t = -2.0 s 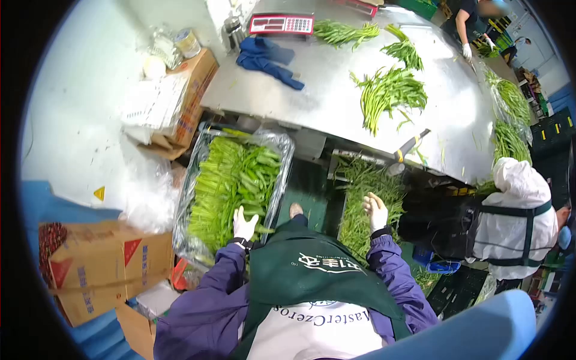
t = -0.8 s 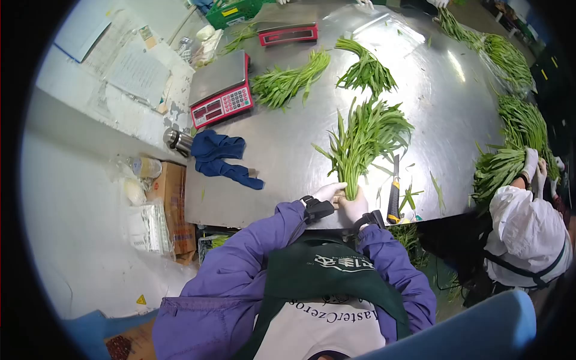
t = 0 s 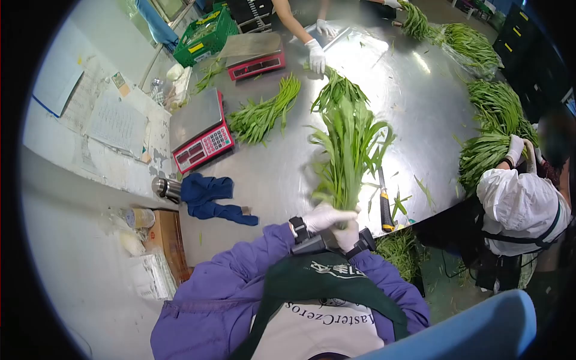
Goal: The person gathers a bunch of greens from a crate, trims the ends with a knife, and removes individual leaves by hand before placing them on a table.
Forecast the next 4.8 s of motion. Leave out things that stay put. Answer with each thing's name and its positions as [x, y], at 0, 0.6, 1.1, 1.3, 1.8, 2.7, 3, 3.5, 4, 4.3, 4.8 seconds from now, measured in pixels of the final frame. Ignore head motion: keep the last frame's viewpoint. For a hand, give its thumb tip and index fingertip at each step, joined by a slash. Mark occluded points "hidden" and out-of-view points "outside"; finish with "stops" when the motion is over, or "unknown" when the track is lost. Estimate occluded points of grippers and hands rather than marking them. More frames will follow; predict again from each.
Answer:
bunch of long-stemmed leafy greens: [347, 160] [347, 166] [323, 198] [313, 197] [334, 220] [362, 244] [364, 238] [375, 219] [360, 179] [356, 186] [393, 189]
yellow and black utility knife: [384, 199] [384, 199] [384, 199] [384, 197] [396, 248] [391, 283] [379, 275] [401, 205] [399, 183] stops
left hand: [354, 214]/[358, 207] [350, 214]/[352, 206] [340, 221]/[352, 215] [342, 213]/[345, 206] [376, 218]/[375, 215] [404, 261]/[402, 252] [411, 252]/[416, 243] [428, 217]/[432, 207] [389, 119]/[394, 119] [370, 115]/[376, 117] [337, 129]/[347, 108]
right hand: [328, 221]/[332, 213] [332, 221]/[335, 211] [346, 244]/[346, 245] [383, 195]/[382, 195] [391, 252]/[393, 245] [397, 285]/[398, 286] [381, 280]/[383, 281] [418, 214]/[435, 207] [346, 216]/[380, 180] [344, 224]/[337, 214] [387, 248]/[381, 238]

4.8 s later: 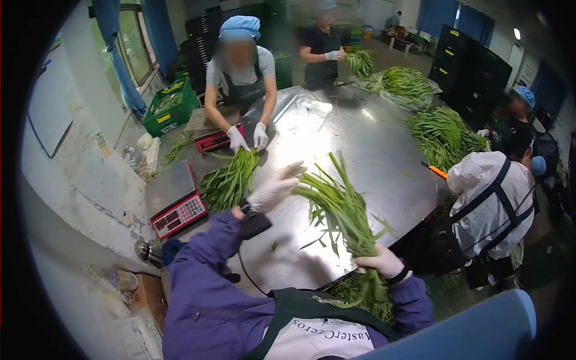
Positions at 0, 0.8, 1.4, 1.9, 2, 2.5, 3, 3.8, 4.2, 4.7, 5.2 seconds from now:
bunch of long-stemmed leafy greens: [351, 220] [379, 238] [339, 243] [320, 226] [305, 234] [295, 212] [307, 225] [311, 224] [308, 233] [316, 234] [305, 233]
left hand: [298, 180]/[303, 165] [155, 144]/[155, 139] [294, 248]/[305, 250] [309, 226]/[318, 234] [324, 230]/[326, 236] [292, 227]/[291, 212] [295, 241]/[307, 229] [293, 240]/[303, 227] [294, 245]/[307, 233] [299, 242]/[314, 232] [291, 242]/[308, 231]
right hand: [357, 262]/[350, 257] [390, 250]/[389, 238] [348, 245]/[344, 245] [314, 232]/[311, 230] [305, 242]/[303, 239] [365, 230]/[364, 224] [335, 232]/[329, 228] [374, 231]/[364, 225] [373, 236]/[368, 239] [365, 248]/[356, 242] [404, 234]/[407, 223]

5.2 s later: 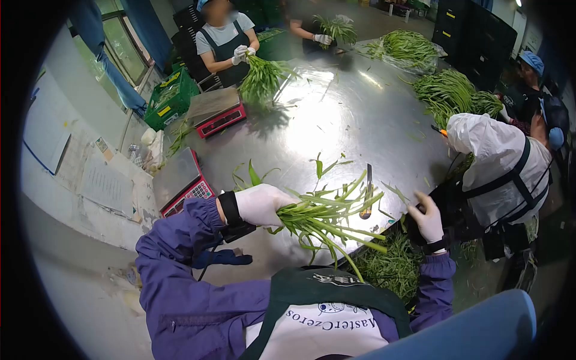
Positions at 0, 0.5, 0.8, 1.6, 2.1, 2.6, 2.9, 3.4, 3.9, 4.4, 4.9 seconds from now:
bunch of long-stemmed leafy greens: [301, 212] [296, 212] [279, 196] [281, 196] [300, 198] [291, 192] [286, 191] [287, 191] [284, 185] [277, 184] [295, 199]
left hand: [287, 223]/[304, 210] [292, 219]/[318, 214] [271, 197]/[299, 193] [278, 197]/[308, 201] [296, 195]/[329, 205] [287, 190]/[321, 193] [281, 188]/[310, 189] [284, 189]/[314, 190] [279, 183]/[305, 181] [274, 189]/[286, 176] [290, 208]/[300, 194]
right hand: [412, 207]/[416, 195] [351, 221]/[347, 213] [395, 238]/[389, 232] [375, 220]/[371, 217] [345, 195]/[345, 199] [342, 221]/[339, 218] [357, 219]/[356, 222] [341, 219]/[339, 218] [332, 228]/[324, 216] [338, 233]/[334, 225] [328, 208]/[330, 212]

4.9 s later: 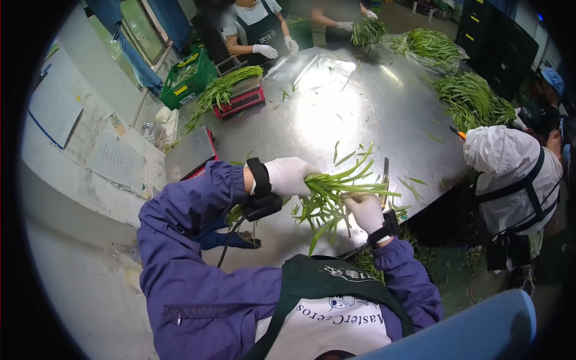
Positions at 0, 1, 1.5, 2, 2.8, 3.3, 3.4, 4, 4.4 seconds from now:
bunch of long-stemmed leafy greens: [315, 185] [311, 187] [309, 182] [314, 192] [316, 200] [317, 199] [318, 199] [315, 203] [309, 196]
left hand: [309, 194]/[320, 181] [313, 195]/[317, 192] [314, 189]/[315, 191] [322, 199]/[320, 201] [323, 210]/[321, 213] [325, 206]/[325, 208] [324, 207]/[324, 209] [330, 211]/[329, 213] [321, 195]/[322, 202]
right hand: [346, 197]/[348, 202] [373, 204]/[369, 198] [372, 211]/[363, 203] [386, 213]/[381, 209] [391, 214]/[385, 210] [375, 219]/[367, 214] [384, 213]/[374, 215] [377, 205]/[377, 202] [392, 223]/[392, 208]

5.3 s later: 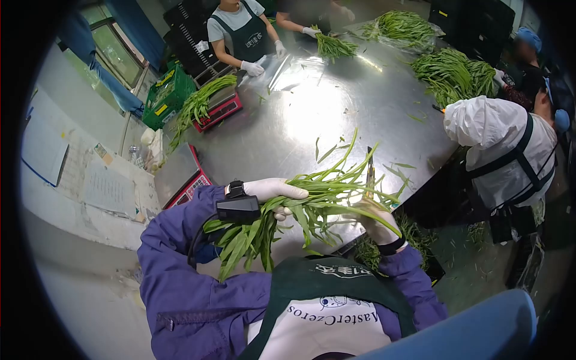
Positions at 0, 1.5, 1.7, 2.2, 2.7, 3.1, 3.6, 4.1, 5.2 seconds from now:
bunch of long-stemmed leafy greens: [297, 198] [301, 203] [303, 203] [303, 202] [306, 204] [308, 219] [310, 210] stops
left hand: [306, 194]/[307, 201] [302, 207]/[310, 209] [304, 208]/[316, 213] [302, 208]/[312, 211] [305, 209]/[312, 219] [309, 222]/[315, 225] [309, 215]/[320, 218] [306, 210]/[311, 220] [308, 212]/[312, 224]
right hand: [362, 211]/[352, 206] [368, 221]/[361, 222] [364, 208]/[353, 207] [369, 207]/[357, 206] [359, 210]/[351, 209] [382, 197]/[374, 197] [379, 216]/[379, 202] [378, 207]/[377, 201] [368, 212]/[354, 207]

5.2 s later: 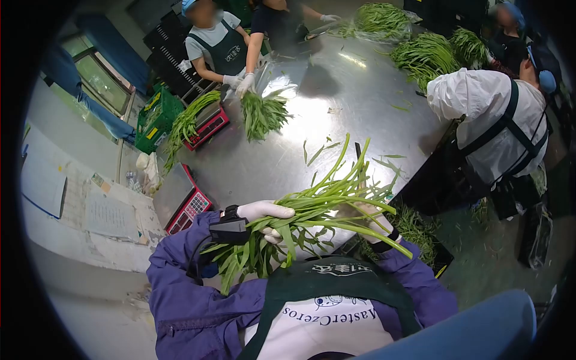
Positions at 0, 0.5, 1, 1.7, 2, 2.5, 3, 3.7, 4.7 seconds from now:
bunch of long-stemmed leafy greens: [295, 211] [295, 224] [296, 223] [296, 225] [294, 222] [286, 216] [283, 212] [283, 212] [274, 212]
left hand: [292, 212]/[300, 224] [298, 229]/[310, 227] [299, 233]/[310, 227] [297, 234]/[305, 226] [299, 232]/[307, 227] [294, 222]/[300, 221] [289, 213]/[294, 216] [294, 210]/[299, 213] [287, 216]/[286, 218]
right hand: [356, 205]/[342, 202] [354, 206]/[348, 201] [386, 187]/[383, 181] [354, 218]/[356, 215] [350, 217]/[353, 211] [344, 215]/[352, 210] [344, 206]/[344, 204] [356, 192]/[359, 191] [349, 202]/[343, 202]

